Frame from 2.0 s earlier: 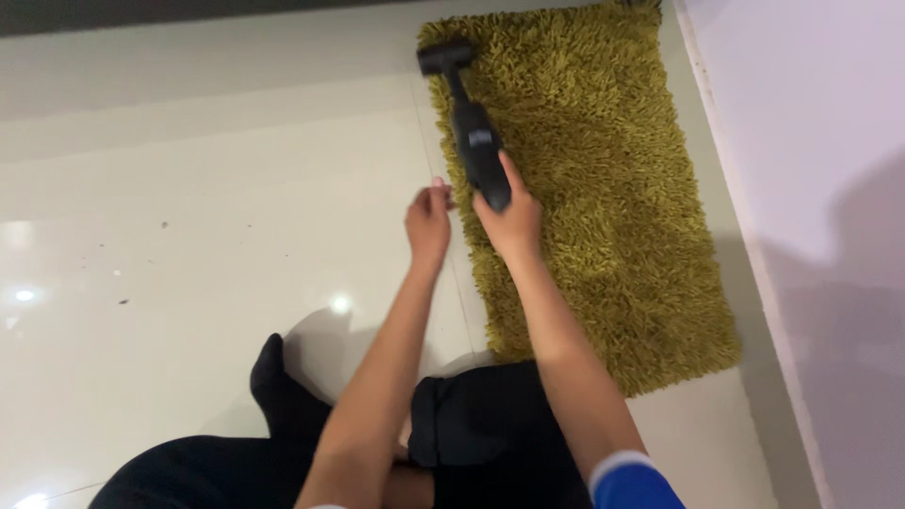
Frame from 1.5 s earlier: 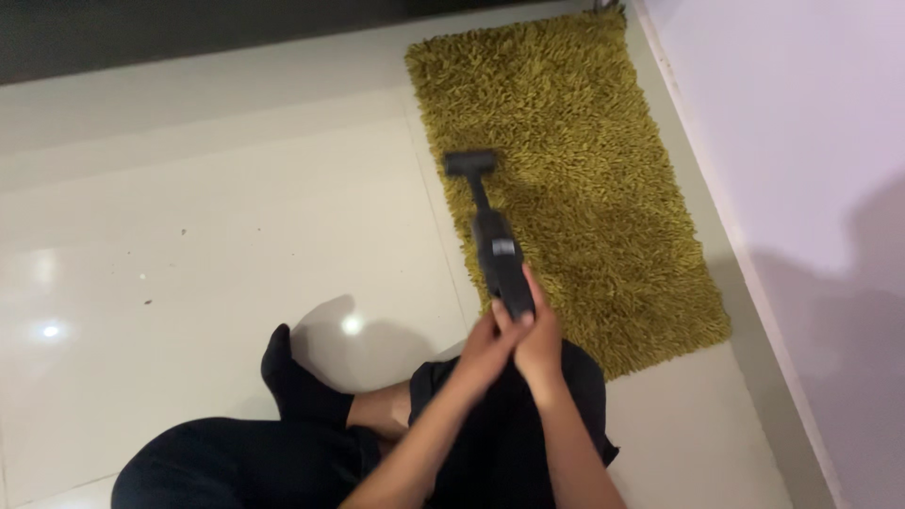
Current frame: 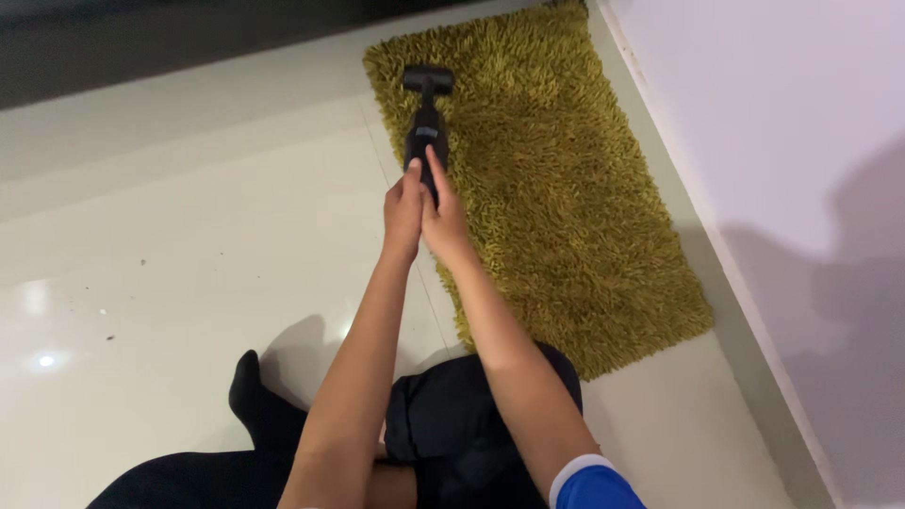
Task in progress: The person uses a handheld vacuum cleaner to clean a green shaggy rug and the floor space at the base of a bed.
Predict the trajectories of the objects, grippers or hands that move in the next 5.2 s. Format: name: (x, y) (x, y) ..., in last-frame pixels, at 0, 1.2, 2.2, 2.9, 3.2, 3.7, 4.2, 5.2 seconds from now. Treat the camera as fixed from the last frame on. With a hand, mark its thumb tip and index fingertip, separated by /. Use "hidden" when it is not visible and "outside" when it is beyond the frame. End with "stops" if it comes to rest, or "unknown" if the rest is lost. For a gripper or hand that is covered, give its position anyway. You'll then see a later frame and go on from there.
black handheld vacuum cleaner: (427, 131) (420, 222) (493, 249) (468, 152) (503, 248) (482, 111) (511, 226) (486, 170)
left hand: (410, 165)/(429, 191) (389, 263)/(401, 286) (509, 297)/(518, 309) (457, 183)/(480, 204) (502, 291)/(523, 316) (471, 136)/(487, 163) (515, 265)/(528, 288) (486, 191)/(499, 213)
right hand: (421, 186)/(427, 147) (397, 280)/(421, 256) (521, 304)/(518, 280) (478, 183)/(470, 171) (526, 295)/(518, 274) (492, 145)/(487, 131) (535, 271)/(528, 251) (504, 199)/(499, 186)

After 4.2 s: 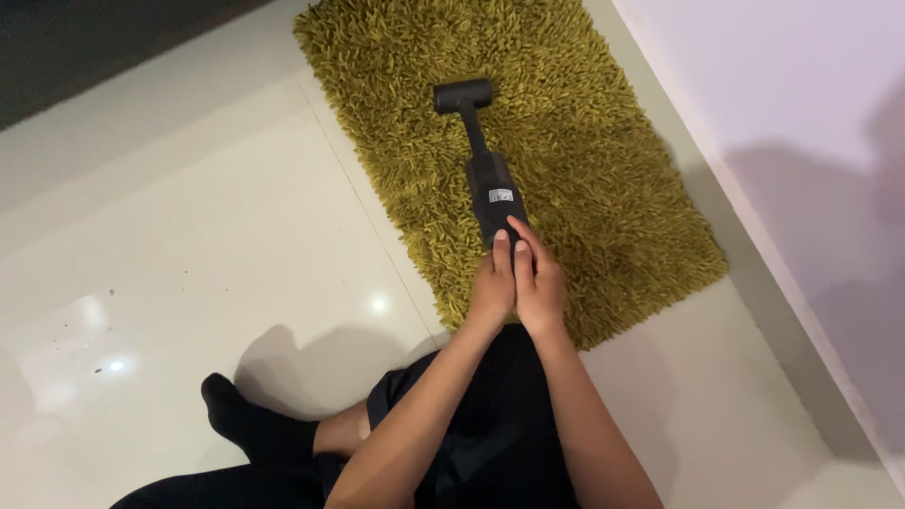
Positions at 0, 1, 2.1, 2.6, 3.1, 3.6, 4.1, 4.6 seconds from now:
black handheld vacuum cleaner: (492, 189) (461, 126) (459, 176) (449, 60) (438, 122) (453, 108) (459, 144) (466, 46)
left hand: (501, 232)/(519, 253) (464, 150)/(483, 171) (458, 210)/(472, 231) (447, 87)/(462, 119) (438, 140)/(444, 169) (459, 128)/(462, 160) (461, 173)/(477, 200) (478, 80)/(508, 101)
right hand: (521, 241)/(512, 218) (483, 158)/(477, 142) (473, 218)/(471, 195) (467, 97)/(463, 81) (457, 155)/(453, 138) (473, 145)/(466, 129) (480, 183)/(476, 164) (501, 73)/(499, 57)

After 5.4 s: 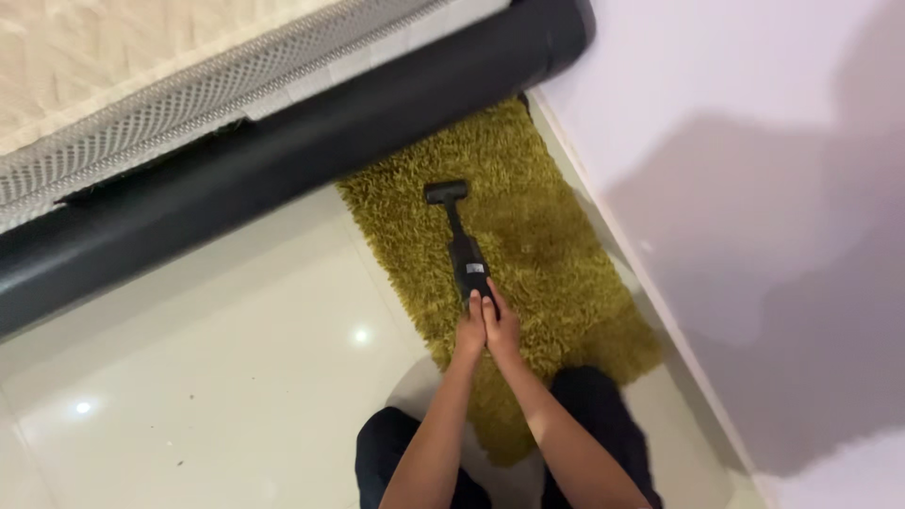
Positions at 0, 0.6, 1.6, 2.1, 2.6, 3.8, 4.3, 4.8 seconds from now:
black handheld vacuum cleaner: (470, 263) (475, 247) (464, 270) (435, 291) (435, 280) (473, 355) (425, 258) (487, 374)
left hand: (474, 291)/(489, 310) (484, 269)/(501, 286) (475, 298)/(489, 316) (448, 317)/(455, 328) (442, 318)/(463, 318) (487, 390)/(507, 406) (430, 279)/(446, 295) (502, 405)/(526, 423)
right hand: (485, 288)/(488, 272) (497, 273)/(496, 256) (487, 302)/(487, 285) (455, 323)/(456, 302) (454, 323)/(458, 293) (497, 396)/(501, 369) (441, 284)/(449, 267) (515, 411)/(514, 386)

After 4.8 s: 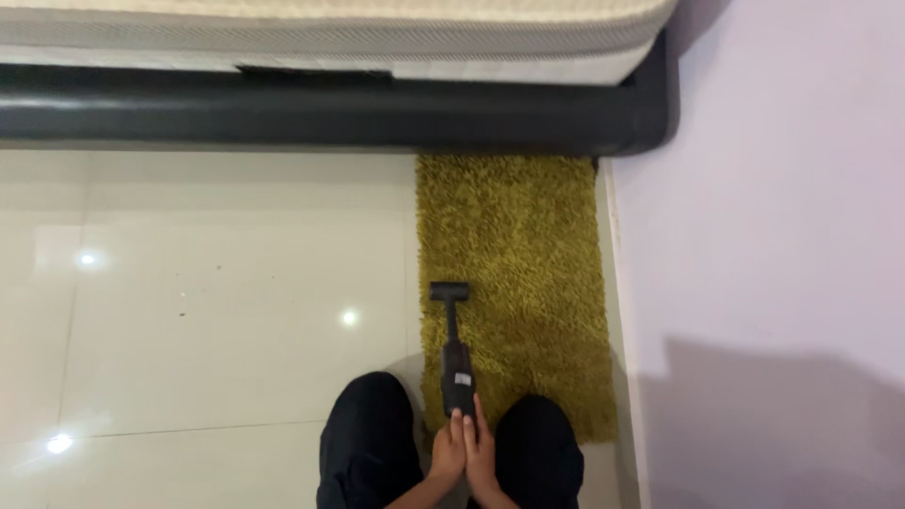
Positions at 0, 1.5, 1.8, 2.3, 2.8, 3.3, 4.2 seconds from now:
black handheld vacuum cleaner: (458, 373) (468, 339) (464, 379) (451, 283) (473, 364) (487, 302) (519, 313)
left hand: (458, 406)/(471, 436) (472, 357)/(481, 374) (469, 404)/(478, 427) (450, 297)/(448, 318) (472, 401)/(474, 422) (486, 324)/(484, 351) (508, 341)/(504, 364)
right hand: (468, 413)/(476, 395) (479, 362)/(487, 353) (474, 410)/(481, 396) (453, 306)/(464, 300) (478, 406)/(487, 388) (496, 325)/(501, 319) (525, 343)/(531, 334)

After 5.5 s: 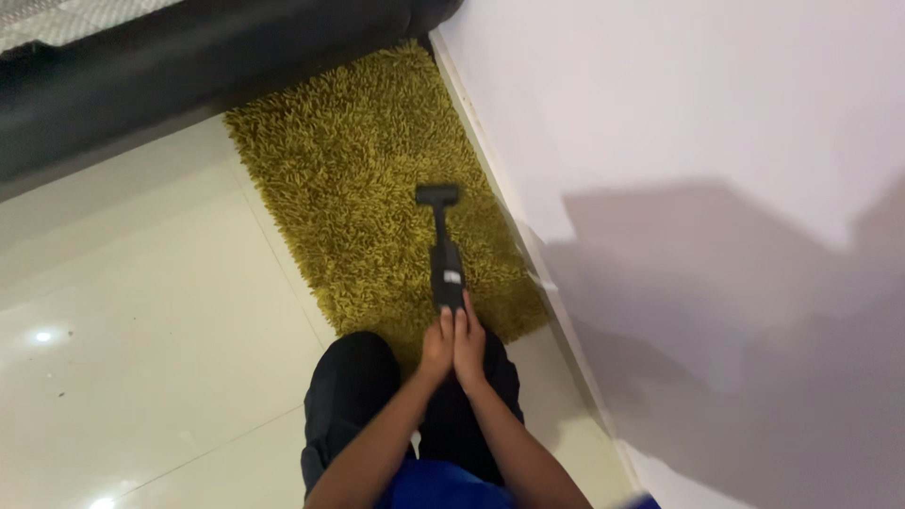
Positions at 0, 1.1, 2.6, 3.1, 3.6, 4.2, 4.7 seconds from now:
black handheld vacuum cleaner: (447, 271) (463, 200) (496, 243) (469, 189) (512, 267) (473, 200) (457, 288)
left hand: (448, 311)/(458, 325) (466, 223)/(468, 247) (506, 282)/(515, 292) (474, 214)/(484, 232) (528, 297)/(543, 312) (475, 219)/(488, 235) (461, 324)/(476, 329)
right hand: (460, 311)/(466, 291) (480, 223)/(481, 216) (517, 279)/(523, 261) (486, 216)/(490, 206) (535, 304)/(541, 286) (488, 228)/(494, 216) (472, 325)/(477, 301)

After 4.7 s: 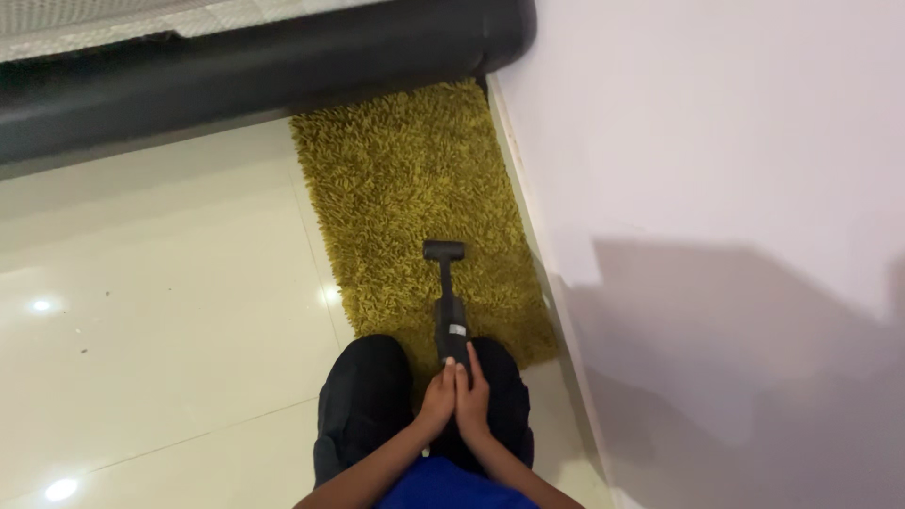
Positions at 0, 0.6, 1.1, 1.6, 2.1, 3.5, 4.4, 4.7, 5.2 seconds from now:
black handheld vacuum cleaner: (451, 324) (441, 270) (409, 287) (402, 289) (372, 243) (399, 328) (406, 328) (389, 307) (410, 324)
left hand: (449, 360)/(464, 370) (443, 292)/(458, 313) (413, 309)/(427, 336) (413, 322)/(421, 328) (379, 262)/(389, 285) (409, 357)/(425, 371) (420, 357)/(428, 367) (398, 331)/(403, 349) (417, 349)/(425, 368)
right hand: (459, 361)/(468, 339) (452, 296)/(459, 280) (422, 316)/(428, 299) (416, 327)/(420, 304) (387, 263)/(386, 249) (420, 363)/(421, 342) (428, 357)/(428, 342) (405, 330)/(408, 321) (423, 354)/(429, 343)

